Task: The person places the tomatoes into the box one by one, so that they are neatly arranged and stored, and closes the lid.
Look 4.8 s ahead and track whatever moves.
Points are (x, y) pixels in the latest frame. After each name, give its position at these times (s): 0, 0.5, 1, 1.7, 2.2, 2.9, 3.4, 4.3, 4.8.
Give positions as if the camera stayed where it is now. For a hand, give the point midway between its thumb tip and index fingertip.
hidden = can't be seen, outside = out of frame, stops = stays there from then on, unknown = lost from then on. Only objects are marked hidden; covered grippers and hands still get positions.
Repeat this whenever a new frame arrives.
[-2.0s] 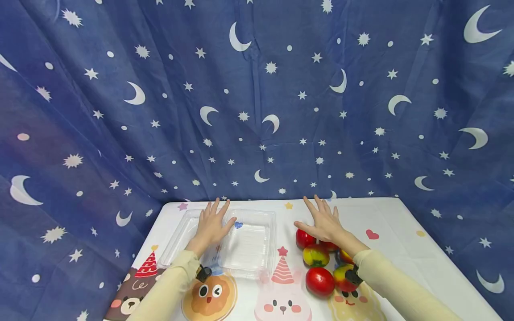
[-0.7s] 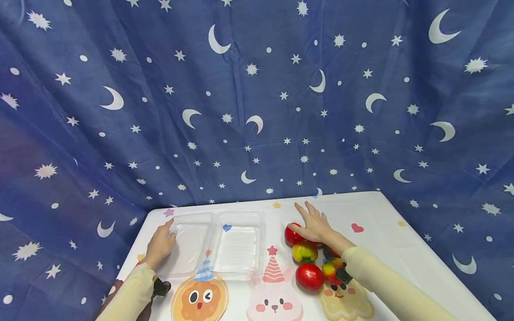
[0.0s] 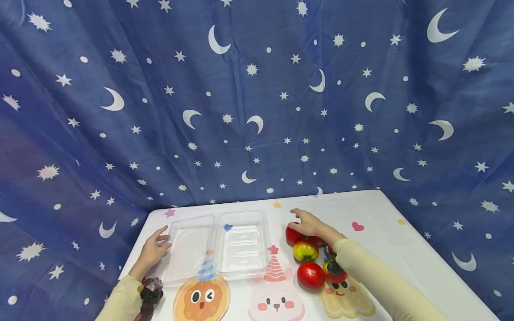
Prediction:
red and yellow tomato: (294, 235) (293, 234) (290, 235) (289, 225) (289, 224) (291, 224) (288, 223) (280, 225) (280, 222)
right hand: (289, 219) (288, 223) (285, 230) (284, 220) (284, 218) (285, 217) (283, 214) (278, 220) (277, 218)

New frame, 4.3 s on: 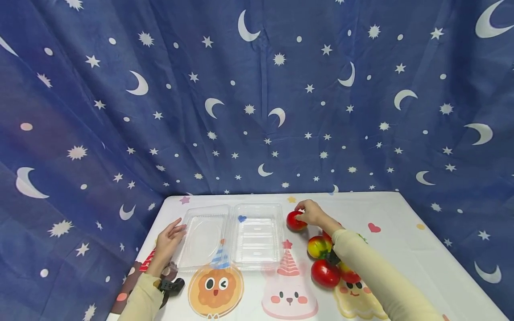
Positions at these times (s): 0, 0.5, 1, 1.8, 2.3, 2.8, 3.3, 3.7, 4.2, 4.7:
red and yellow tomato: (296, 221) (296, 218) (294, 214) (296, 206) (279, 199) (259, 204) (248, 214) (246, 216) stops
right hand: (295, 216) (293, 214) (294, 216) (297, 204) (280, 194) (261, 202) (249, 208) (248, 211) stops

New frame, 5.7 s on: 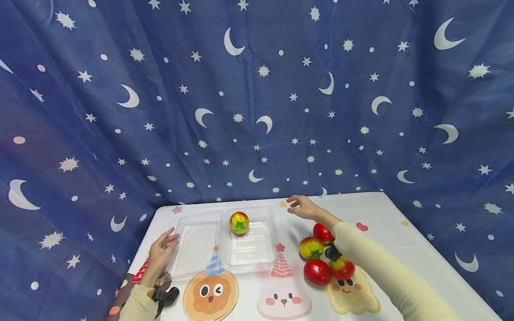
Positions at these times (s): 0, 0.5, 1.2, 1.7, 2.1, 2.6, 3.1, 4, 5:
red and yellow tomato: (344, 244) (344, 244) (344, 244) (344, 244) (344, 228) (312, 210) (268, 215) (257, 221) (257, 221)
right hand: (286, 206) (326, 219) (336, 236) (340, 236) (339, 222) (307, 204) (264, 210) (254, 216) (277, 212)

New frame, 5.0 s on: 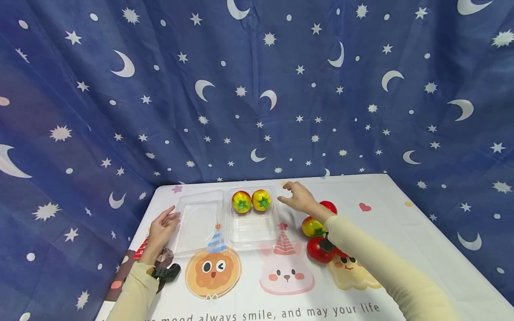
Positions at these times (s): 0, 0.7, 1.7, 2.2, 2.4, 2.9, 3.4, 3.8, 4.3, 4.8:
red and yellow tomato: (313, 226) (314, 228) (310, 226) (309, 222) (308, 215) (294, 205) (267, 205) (250, 211) (243, 218) (242, 218)
right hand: (280, 194) (309, 217) (310, 222) (309, 214) (306, 208) (294, 201) (267, 200) (250, 208) (240, 215) (240, 215)

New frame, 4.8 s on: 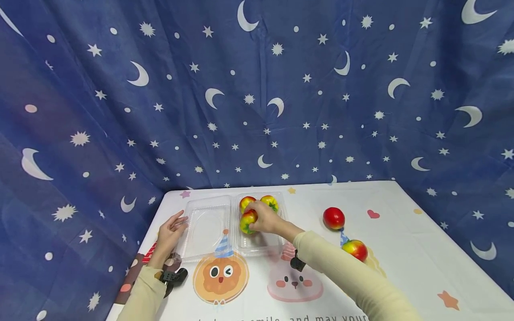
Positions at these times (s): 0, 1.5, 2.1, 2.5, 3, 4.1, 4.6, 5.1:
red and yellow tomato: (331, 257) (331, 257) (331, 257) (331, 257) (331, 257) (333, 256) (328, 251) (322, 243)
right hand: (247, 220) (246, 218) (254, 216) (269, 217) (310, 230) (327, 254) (320, 248) (315, 236)

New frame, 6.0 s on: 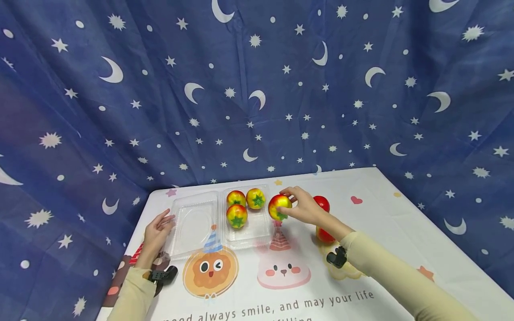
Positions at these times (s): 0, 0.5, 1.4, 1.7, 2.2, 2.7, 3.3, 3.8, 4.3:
red and yellow tomato: (280, 208) (266, 209) (245, 227) (240, 232) (239, 231) (240, 231) (244, 231) (238, 230) (240, 230)
right hand: (278, 203) (264, 203) (243, 223) (239, 228) (236, 228) (241, 228) (245, 227) (238, 224) (239, 223)

